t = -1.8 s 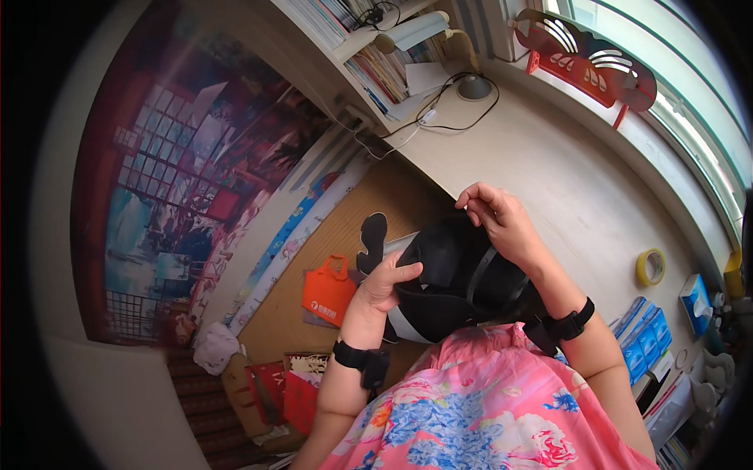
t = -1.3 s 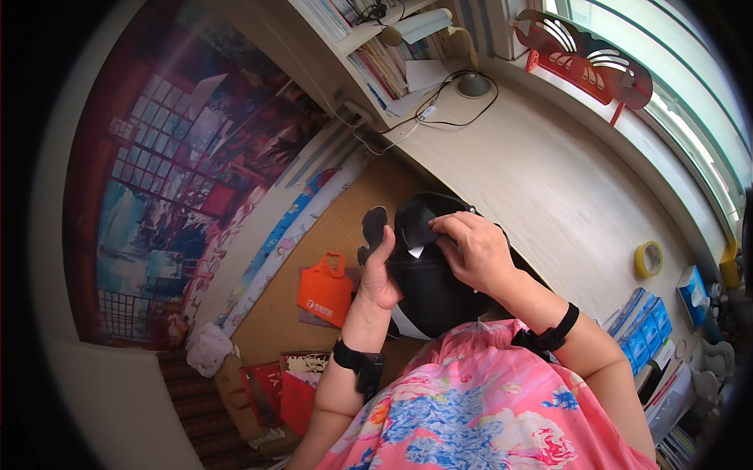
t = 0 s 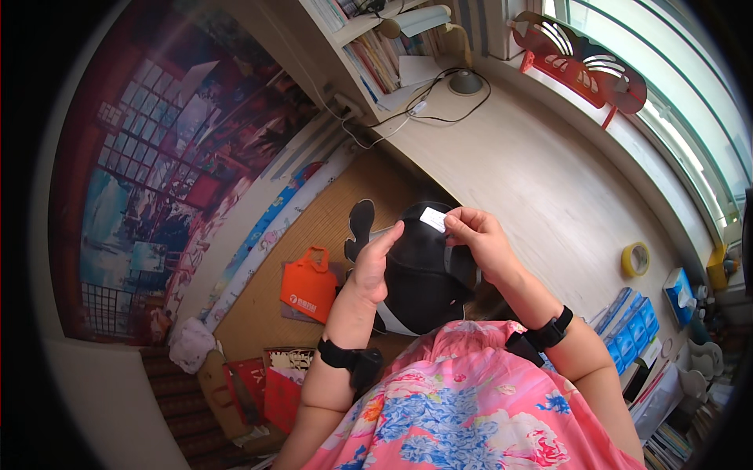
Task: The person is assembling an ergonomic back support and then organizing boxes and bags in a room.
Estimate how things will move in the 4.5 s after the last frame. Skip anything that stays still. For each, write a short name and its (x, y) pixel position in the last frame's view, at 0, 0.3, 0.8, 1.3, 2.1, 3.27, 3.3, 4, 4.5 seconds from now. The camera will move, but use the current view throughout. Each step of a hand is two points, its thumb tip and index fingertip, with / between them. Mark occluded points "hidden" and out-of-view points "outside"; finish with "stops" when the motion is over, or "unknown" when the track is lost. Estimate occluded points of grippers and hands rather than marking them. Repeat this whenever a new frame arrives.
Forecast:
black mesh seat cushion: (428, 253) (406, 271) (395, 262) (396, 260) (398, 260) (402, 255) (402, 255) (395, 194) (375, 217)
left hand: (401, 223)/(423, 226) (402, 226)/(418, 239) (429, 252)/(423, 245) (431, 252)/(420, 246) (432, 250)/(422, 246) (432, 248)/(424, 240) (432, 248)/(424, 240) (374, 189)/(366, 180) (325, 198)/(324, 187)
right hand: (448, 217)/(441, 226) (446, 231)/(436, 243) (432, 276)/(432, 273) (430, 273)/(431, 272) (433, 272)/(435, 269) (435, 268)/(437, 266) (435, 267)/(437, 266) (440, 193)/(436, 190) (421, 155)/(416, 153)

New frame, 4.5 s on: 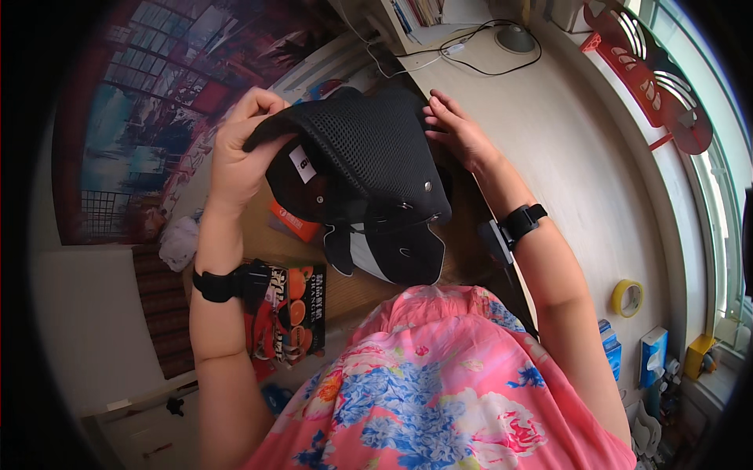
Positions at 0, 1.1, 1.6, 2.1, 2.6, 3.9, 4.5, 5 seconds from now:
black mesh seat cushion: (359, 159) (319, 213) (324, 210) (321, 197) (327, 198) (336, 197) (325, 214) (288, 139)
left hand: (294, 135)/(295, 123) (279, 258)/(270, 249) (284, 250)/(254, 226) (329, 216)/(328, 210) (343, 217)/(344, 207) (356, 207)/(351, 187) (313, 208)/(317, 194) (226, 171)/(232, 156)
right hand: (434, 101)/(434, 95) (358, 157)/(372, 173) (342, 218)/(350, 221) (329, 203)/(358, 212) (352, 207)/(371, 207) (348, 187)/(371, 196) (364, 154)/(371, 184) (358, 154)/(363, 156)

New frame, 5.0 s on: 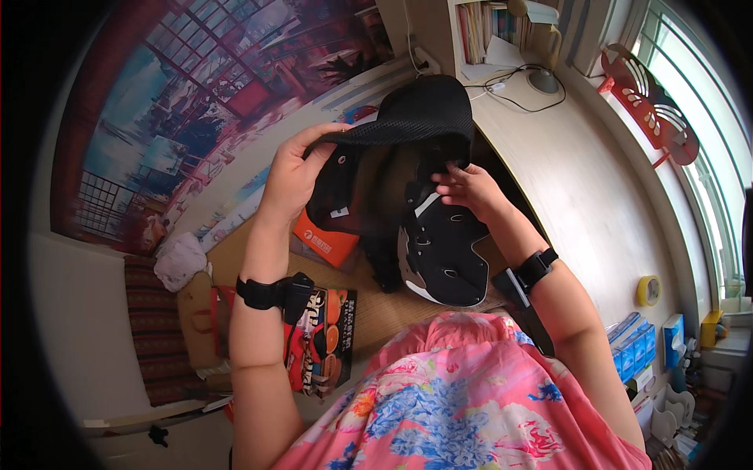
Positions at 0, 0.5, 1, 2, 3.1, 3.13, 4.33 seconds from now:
black mesh seat cushion: (394, 132) (435, 149) (407, 222) (365, 231) (376, 248) (379, 248) (437, 229)
left hand: (337, 143)/(347, 128) (352, 189)/(355, 180) (380, 279)/(392, 276) (359, 225)/(363, 225) (378, 254)/(381, 253) (379, 256)/(382, 255) (405, 262)/(402, 266)
right hand: (447, 162)/(443, 167) (471, 188)/(467, 177) (423, 285)/(419, 284) (400, 235)/(406, 242) (407, 260)/(420, 260) (408, 260)/(421, 260) (456, 228)/(445, 243)

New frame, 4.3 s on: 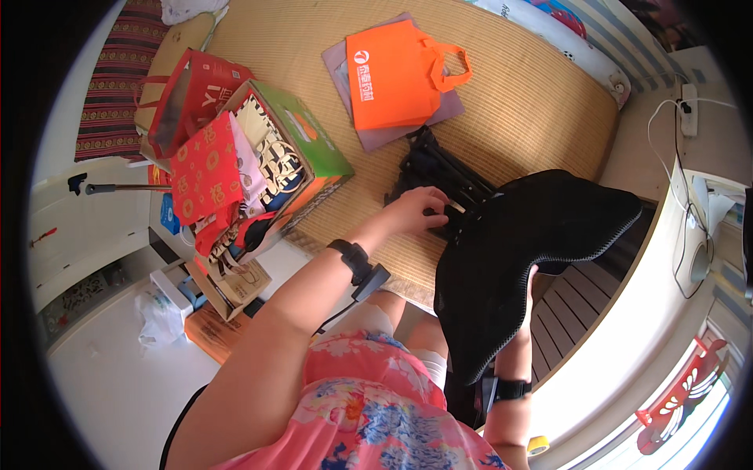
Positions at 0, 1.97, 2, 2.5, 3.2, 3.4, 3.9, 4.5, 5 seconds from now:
black mesh seat cushion: (512, 241) (457, 185) (459, 183) (483, 200) (687, 343) (559, 308) (469, 298) (461, 286) (545, 355)
white ergonomic back support with black pads: (496, 227) (496, 227) (496, 227) (533, 266) (519, 255) (556, 340) (556, 340) (543, 284) (586, 363)
left hand: (443, 222)/(435, 217) (440, 226)/(450, 173) (438, 223)/(448, 171) (445, 213)/(438, 186) (689, 429)/(714, 337) (488, 418)/(542, 379) (414, 296)/(435, 268) (389, 235)/(387, 230) (398, 242)/(403, 225)
right hand: (530, 274)/(501, 260) (450, 224)/(456, 219) (454, 226)/(459, 222) (520, 315)/(528, 313) (456, 286)/(465, 277) (511, 314)/(500, 295) (506, 351)/(501, 328) (483, 328)/(475, 319) (556, 404)/(563, 390)

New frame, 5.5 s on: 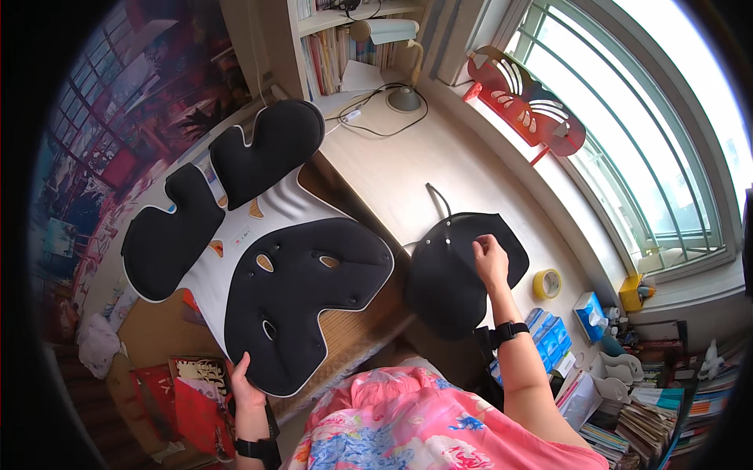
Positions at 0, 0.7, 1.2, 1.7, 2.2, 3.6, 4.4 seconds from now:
black mesh seat cushion: (459, 270) (469, 275) (482, 270) (471, 282) (454, 287) (501, 260) (499, 242)
white ergonomic back support with black pads: (265, 253) (376, 186) (456, 179) (478, 176) (477, 174) (411, 172) (477, 181)
left hand: (244, 355)/(246, 342) (317, 284)/(314, 270) (394, 244)/(388, 235) (407, 255)/(404, 247) (392, 258)/(394, 254) (340, 260)/(344, 253) (415, 247)/(412, 242)
right hand: (478, 244)/(487, 239) (473, 256)/(469, 242) (459, 266)/(460, 267) (468, 237)/(473, 234) (514, 259)/(515, 263) (482, 229)/(482, 229) (477, 225)/(466, 227)

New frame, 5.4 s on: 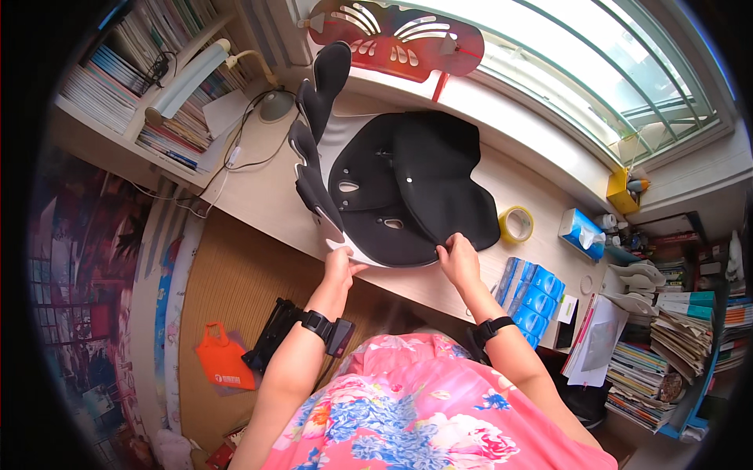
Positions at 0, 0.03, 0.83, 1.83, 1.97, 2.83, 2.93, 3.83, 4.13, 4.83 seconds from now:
black mesh seat cushion: (441, 182) (440, 182) (412, 252) (389, 276) (389, 285) (307, 181) (304, 176) (326, 200) (326, 220) (358, 252)
white ergonomic back support with black pads: (355, 182) (356, 181) (339, 209) (334, 214) (332, 224) (259, 156) (257, 154) (311, 169) (306, 175) (347, 189)
left hand: (351, 250)/(356, 245) (352, 251)/(357, 245) (336, 297)/(336, 279) (294, 270)/(293, 263) (288, 271)/(289, 264) (242, 247)/(251, 245) (243, 246)/(249, 244) (246, 237)/(254, 232) (232, 234)/(247, 244) (306, 272)/(303, 261)
right hand: (445, 249)/(450, 243) (445, 248)/(451, 243) (458, 171)/(463, 167) (458, 214)/(447, 209) (459, 209)/(448, 207) (417, 114)/(413, 125) (418, 117)/(414, 127) (413, 165)/(410, 164) (419, 143)/(419, 166) (415, 190)/(416, 180)

